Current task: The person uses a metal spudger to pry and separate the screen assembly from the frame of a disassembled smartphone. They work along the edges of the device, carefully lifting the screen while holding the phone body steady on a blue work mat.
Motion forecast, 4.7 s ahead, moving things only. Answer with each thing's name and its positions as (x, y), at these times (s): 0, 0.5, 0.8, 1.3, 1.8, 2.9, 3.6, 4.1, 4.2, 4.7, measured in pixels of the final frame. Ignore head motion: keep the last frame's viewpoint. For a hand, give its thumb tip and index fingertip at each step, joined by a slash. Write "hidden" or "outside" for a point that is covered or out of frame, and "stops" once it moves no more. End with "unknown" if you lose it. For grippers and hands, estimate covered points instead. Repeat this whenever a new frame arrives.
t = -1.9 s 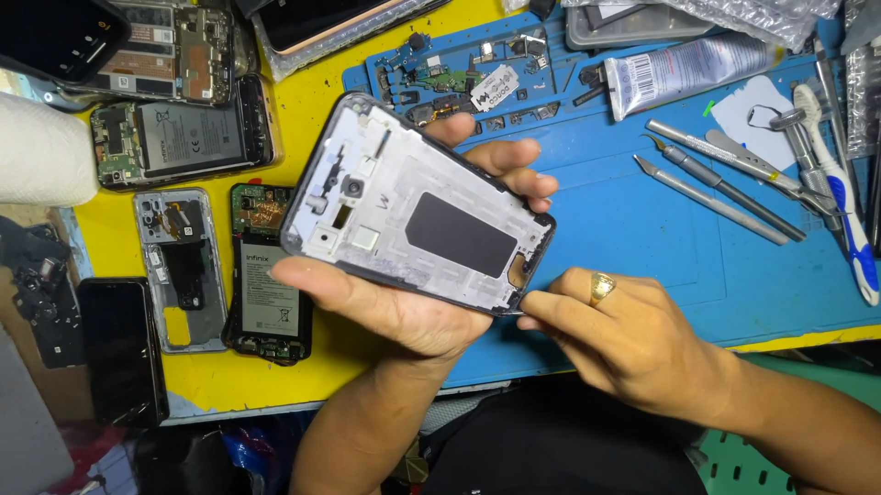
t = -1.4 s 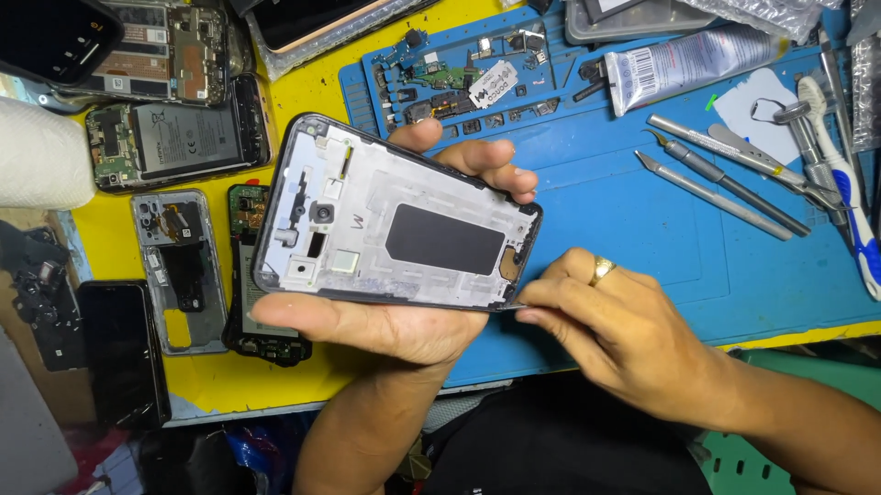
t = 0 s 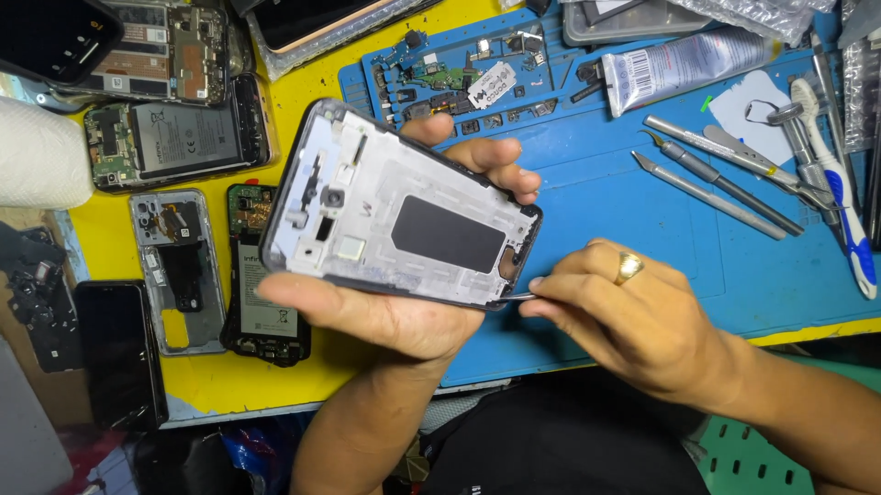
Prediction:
black smartphone frame with silver inner plate: (402, 212) (393, 269) (395, 208) (448, 196) (436, 201) (410, 218) (402, 218) (412, 218) (428, 199) (465, 197)
thin metal spudger: (520, 297) (495, 318) (535, 309) (527, 307) (531, 306) (530, 288) (522, 316) (507, 316) (524, 344) (569, 293)
left hand: (273, 295)/(444, 134) (273, 408)/(417, 172) (267, 270)/(433, 126) (325, 214)/(508, 127) (314, 251)/(494, 133) (293, 324)/(455, 142) (282, 322)/(447, 140) (290, 306)/(456, 141) (286, 246)/(489, 121) (348, 166)/(546, 127)
right hand: (526, 313)/(539, 286) (500, 321)/(509, 320) (550, 310)/(525, 281) (518, 315)/(553, 296) (527, 327)/(545, 312) (540, 301)/(533, 289) (542, 323)/(529, 303) (558, 306)/(519, 307) (547, 334)/(520, 329) (573, 303)/(587, 284)

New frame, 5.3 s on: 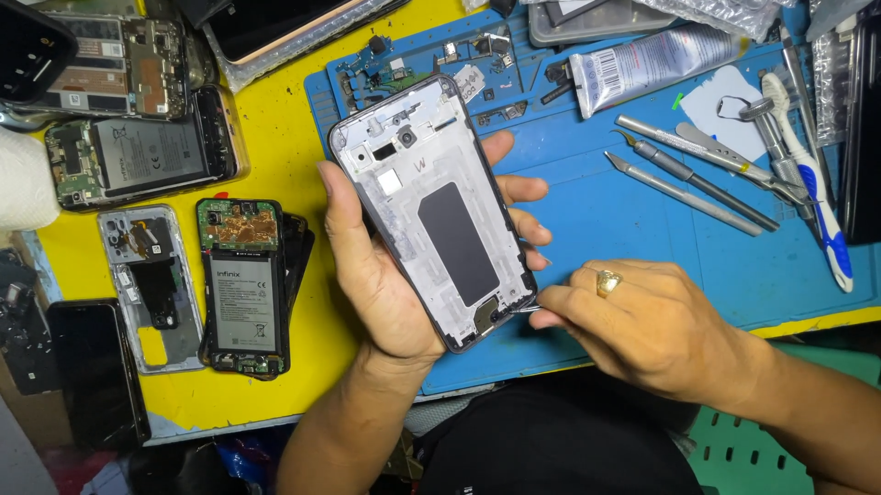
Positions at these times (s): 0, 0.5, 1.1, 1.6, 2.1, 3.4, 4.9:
black smartphone frame with silver inner plate: (435, 213) (420, 207) (431, 215) (429, 216) (457, 225) (482, 233) (450, 217)
thin metal spudger: (527, 309) (533, 301) (528, 313) (553, 332) (557, 320) (563, 326) (669, 384)
left hand: (322, 178)/(510, 142) (302, 181)/(486, 134) (308, 205)/(511, 149) (306, 190)/(511, 150) (352, 165)/(546, 164) (402, 166)/(554, 177) (358, 161)/(519, 156)
right hand: (533, 315)/(546, 307) (537, 316)/(549, 293) (525, 322)/(543, 302) (549, 341)/(558, 330) (557, 320)/(568, 301) (560, 337)/(585, 326) (736, 425)/(690, 402)

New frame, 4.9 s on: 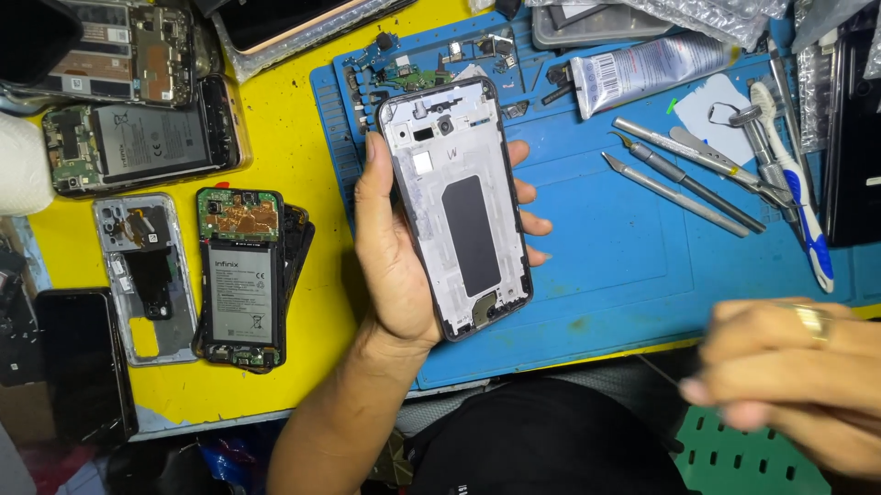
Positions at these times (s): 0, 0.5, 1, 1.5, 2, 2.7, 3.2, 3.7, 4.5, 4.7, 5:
black smartphone frame with silver inner plate: (456, 206) (453, 206) (473, 221) (513, 240) (518, 243) (524, 248) (522, 249) (533, 262) (534, 263) (527, 258) (507, 251)
thin metal spudger: (663, 374) (639, 339) (613, 302) (587, 265) (560, 279) (562, 285) (568, 298) (566, 308) (577, 313) (584, 303) (548, 288)
left hand: (369, 148)/(523, 149) (366, 146)/(518, 146) (398, 148)/(535, 152) (453, 165)/(566, 181) (469, 165)/(572, 186) (490, 165)/(586, 199) (490, 159)/(591, 206) (512, 173)/(608, 252) (518, 180)/(604, 227) (503, 187)/(585, 237) (504, 181)/(572, 245)

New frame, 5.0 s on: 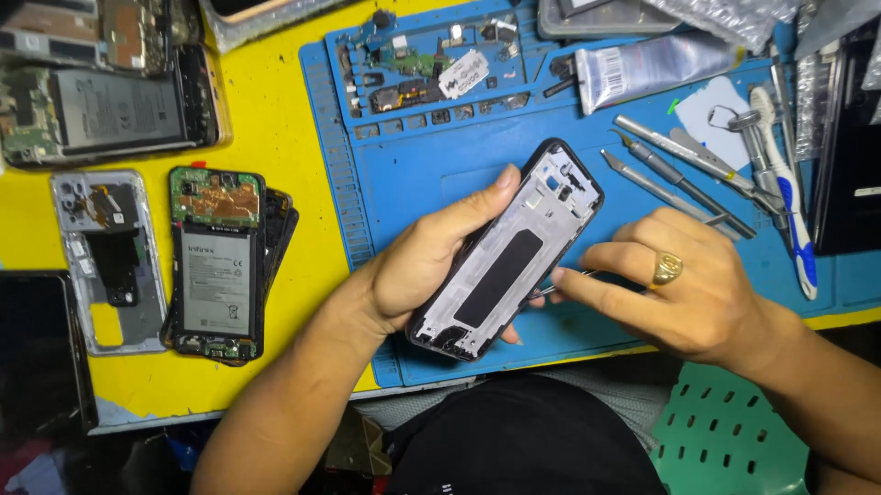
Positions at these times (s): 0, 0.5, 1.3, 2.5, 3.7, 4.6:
black smartphone frame with silver inner plate: (507, 250) (499, 263) (506, 269) (500, 241) (488, 229) (505, 256)
thin metal spudger: (548, 290) (527, 310) (524, 318) (541, 286) hidden (564, 265)
left hand: (509, 177)/(572, 247) (510, 183)/(571, 254) (518, 194)/(559, 278) (467, 176)/(551, 215) (442, 161)/(539, 187) (483, 194)/(555, 246)
right hand: (590, 282)/(562, 270) (551, 299)/(546, 291) (519, 321)/(552, 302) (557, 292)/(557, 275) unknown

